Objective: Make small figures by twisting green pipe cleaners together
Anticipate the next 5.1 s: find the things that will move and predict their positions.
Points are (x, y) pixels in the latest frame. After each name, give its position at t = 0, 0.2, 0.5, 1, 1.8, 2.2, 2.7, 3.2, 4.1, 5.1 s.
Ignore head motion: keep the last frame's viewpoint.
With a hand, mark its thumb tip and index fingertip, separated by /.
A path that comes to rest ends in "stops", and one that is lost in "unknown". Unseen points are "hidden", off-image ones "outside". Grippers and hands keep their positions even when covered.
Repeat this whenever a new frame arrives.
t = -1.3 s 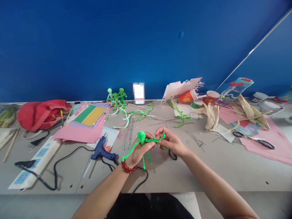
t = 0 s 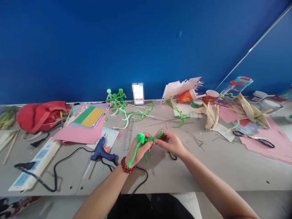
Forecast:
left hand: (152, 141)/(151, 144) (151, 139)/(151, 143) (147, 135)/(148, 140) (152, 139)/(151, 144) (152, 138)/(149, 143) (151, 139)/(150, 142) (151, 139)/(149, 141) (150, 138)/(148, 140) (154, 141)/(153, 142) (152, 141)/(150, 142)

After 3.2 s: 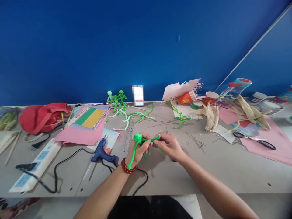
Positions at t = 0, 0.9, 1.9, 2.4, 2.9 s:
right hand: (155, 141)/(154, 144) (157, 145)/(156, 145) (156, 145)/(158, 140) (158, 145)/(153, 142) (155, 147)/(155, 144)

